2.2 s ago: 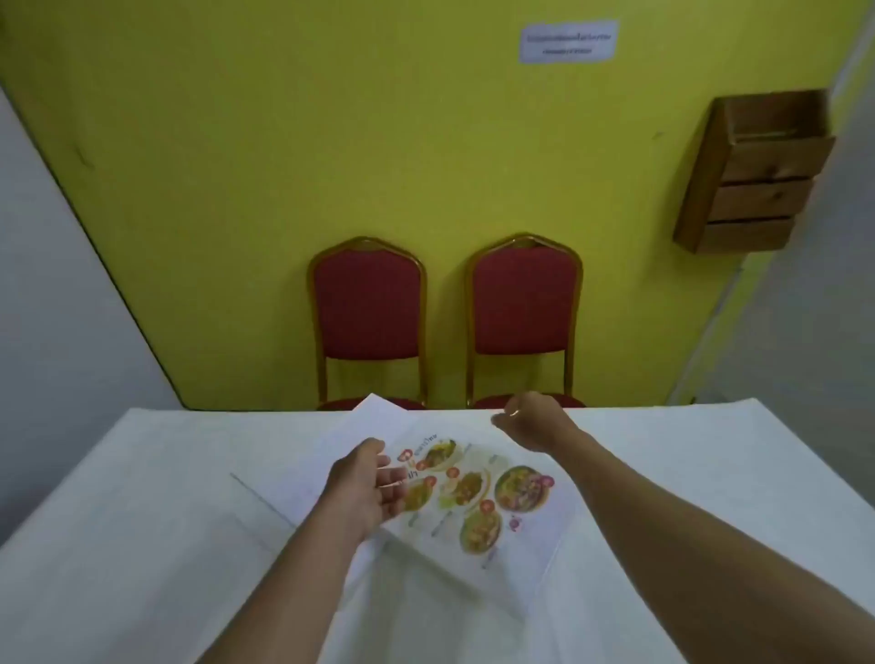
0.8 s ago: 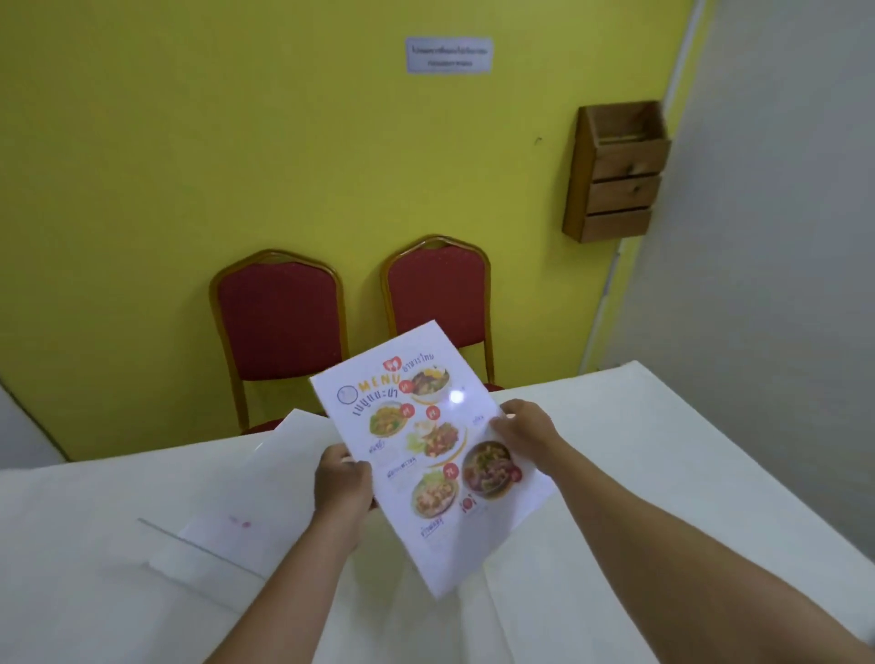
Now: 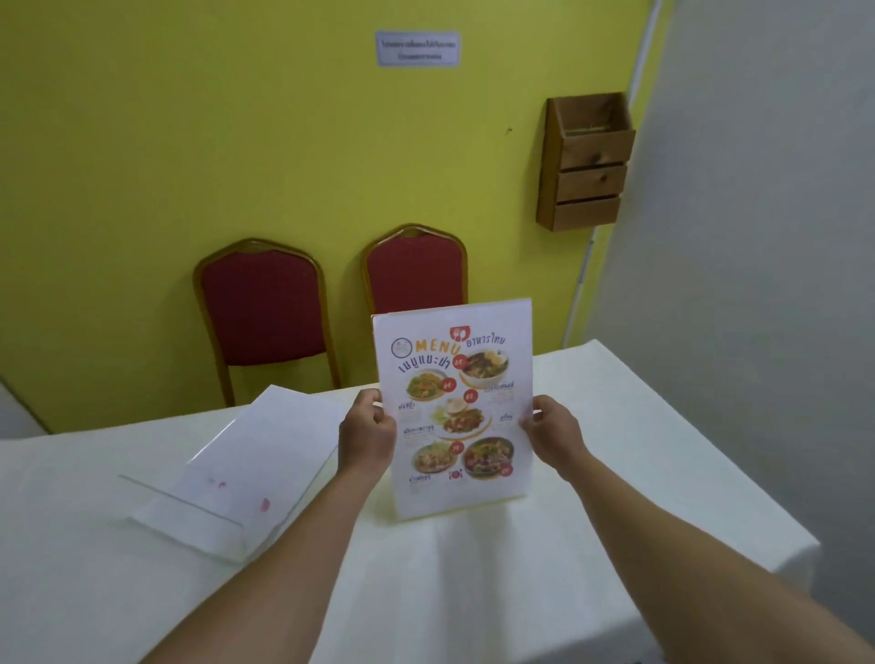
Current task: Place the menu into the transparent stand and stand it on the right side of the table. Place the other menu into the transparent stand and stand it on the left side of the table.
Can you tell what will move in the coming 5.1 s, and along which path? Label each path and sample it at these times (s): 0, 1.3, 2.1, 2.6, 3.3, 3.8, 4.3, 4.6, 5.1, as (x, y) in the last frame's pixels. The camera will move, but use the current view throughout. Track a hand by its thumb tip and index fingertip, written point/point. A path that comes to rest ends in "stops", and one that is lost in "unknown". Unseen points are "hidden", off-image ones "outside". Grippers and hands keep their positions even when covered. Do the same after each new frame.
Chinese food menu in clear stand: (249, 465) (249, 465) (241, 460) (244, 491) (242, 494) (189, 479) (160, 459) (200, 443) (251, 463)
left hand: (383, 417)/(391, 405) (297, 454)/(292, 447) (245, 502)/(224, 519) (203, 547)/(189, 574) (150, 601)/(138, 621) (199, 619)/(198, 603) (90, 586)/(118, 562) (111, 535)/(124, 519) (161, 512)/(156, 505)
right hand: (528, 420)/(523, 414) (380, 475)/(382, 479) (283, 449)/(301, 428) (310, 429)/(330, 410) (316, 410)/(322, 418) (211, 395)/(223, 404) (243, 451)/(233, 441) (308, 436)/(299, 443) (343, 468)/(335, 473)

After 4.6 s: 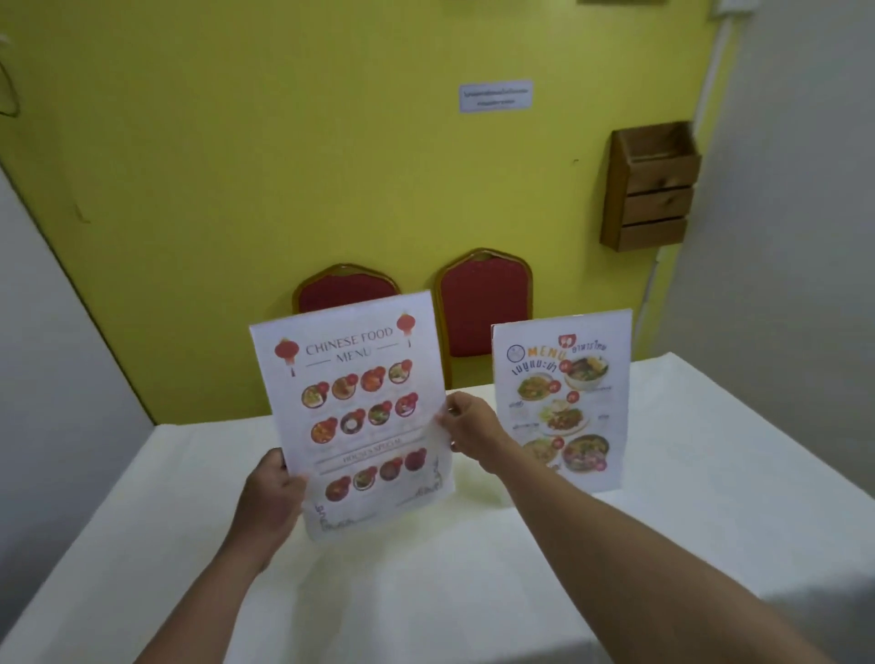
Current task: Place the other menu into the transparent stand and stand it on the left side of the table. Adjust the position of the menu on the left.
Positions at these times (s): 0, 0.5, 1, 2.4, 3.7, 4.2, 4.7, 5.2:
Chinese food menu in clear stand: (361, 415) (388, 439) (390, 445) (387, 466) (395, 446) (273, 401) (232, 397) (233, 409)
left hand: (305, 480)/(313, 468) (328, 471)/(325, 465) (333, 476)/(327, 466) (266, 514)/(225, 473) (308, 491)/(325, 498) (158, 449)/(173, 461) (117, 411)/(128, 425) (118, 416)/(128, 427)
right hand: (440, 415)/(437, 419) (463, 447)/(456, 452) (463, 448)/(458, 447) (404, 461)/(416, 432) (462, 448)/(457, 460) (326, 413)/(321, 423) (261, 395)/(256, 405) (251, 394)/(248, 403)

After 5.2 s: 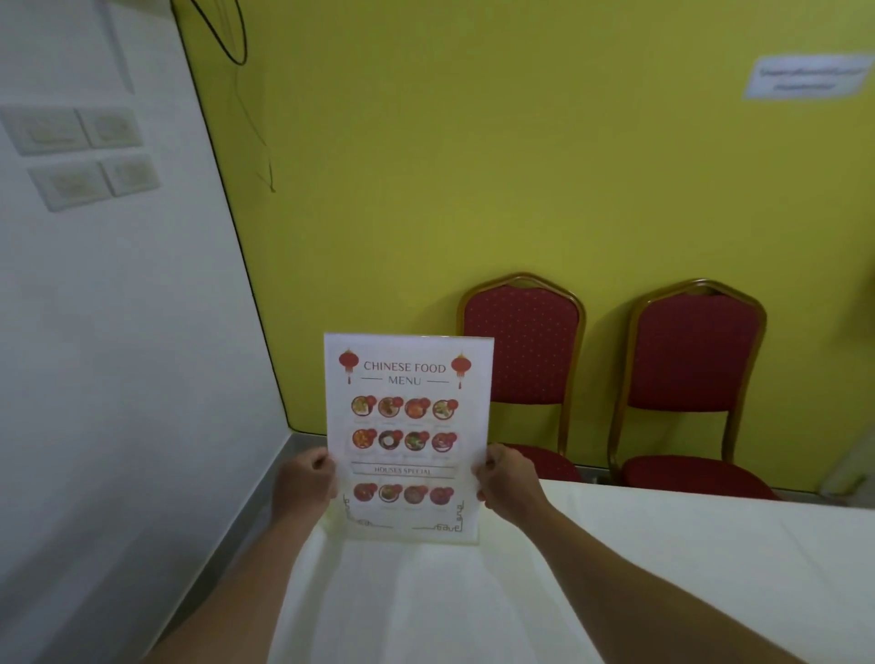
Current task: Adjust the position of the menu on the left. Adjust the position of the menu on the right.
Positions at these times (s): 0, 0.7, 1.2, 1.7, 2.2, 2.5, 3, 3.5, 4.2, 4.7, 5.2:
Chinese food menu in clear stand: (405, 438) (373, 456) (373, 456) (373, 456) (373, 456) hidden hidden hidden hidden hidden hidden
left hand: (326, 461)/(336, 480) (570, 567)/(575, 589) outside outside outside outside outside outside outside outside outside
right hand: (482, 463)/(474, 472) (668, 663)/(661, 659) outside outside outside outside outside outside outside outside outside

